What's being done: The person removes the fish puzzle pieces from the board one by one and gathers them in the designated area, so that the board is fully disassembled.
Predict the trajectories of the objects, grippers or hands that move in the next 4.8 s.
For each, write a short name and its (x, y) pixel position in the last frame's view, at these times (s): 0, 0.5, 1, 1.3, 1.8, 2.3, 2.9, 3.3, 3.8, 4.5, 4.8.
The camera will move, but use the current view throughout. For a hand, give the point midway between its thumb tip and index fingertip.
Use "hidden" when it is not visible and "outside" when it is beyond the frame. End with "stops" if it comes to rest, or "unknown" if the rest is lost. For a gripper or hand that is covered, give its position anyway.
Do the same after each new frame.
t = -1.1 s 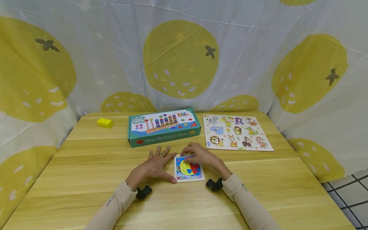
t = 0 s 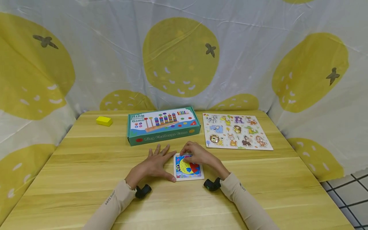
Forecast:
blue corner puzzle piece with yellow patch: (180, 160) (180, 160) (180, 160) (179, 159) (179, 159) (179, 158) (185, 154) (203, 154) (210, 156) stops
right hand: (178, 159) (179, 159) (179, 158) (178, 157) (178, 156) (177, 155) (184, 151) (201, 150) (208, 153) stops

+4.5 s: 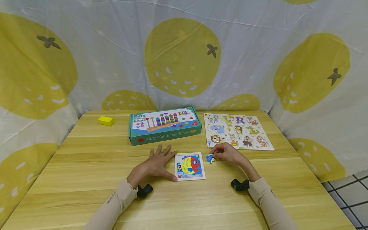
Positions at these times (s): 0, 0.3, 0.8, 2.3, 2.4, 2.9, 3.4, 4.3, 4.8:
right hand: (209, 156) (208, 155) (208, 154) (186, 159) stops

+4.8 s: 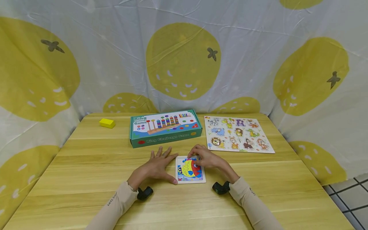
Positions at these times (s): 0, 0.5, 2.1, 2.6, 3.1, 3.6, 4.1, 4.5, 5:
yellow, red and blue edge puzzle piece: (189, 162) (189, 162) (189, 161) (189, 159) (193, 157) (210, 154) (221, 157) stops
right hand: (188, 162) (187, 161) (187, 159) (187, 158) (190, 155) (208, 153) (219, 155) (221, 158) (221, 159)

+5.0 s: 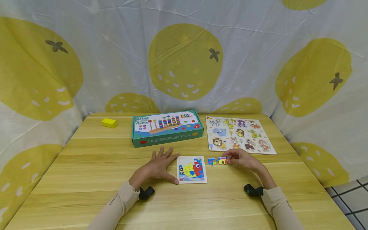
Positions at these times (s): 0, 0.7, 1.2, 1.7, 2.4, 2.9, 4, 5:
right hand: (222, 160) (223, 160) (222, 160) (223, 160) (223, 159) (213, 155) (195, 161) (195, 164)

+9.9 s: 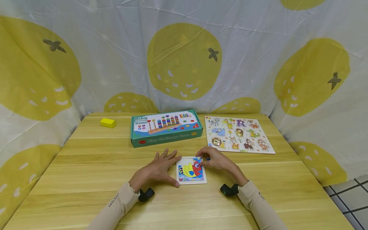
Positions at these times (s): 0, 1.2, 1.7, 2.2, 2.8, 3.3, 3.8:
blue corner puzzle piece with red patch: (198, 160) (204, 156) (221, 154) (230, 157) (232, 160) stops
right hand: (194, 161) (201, 157) (217, 154) (228, 156) (231, 159) stops

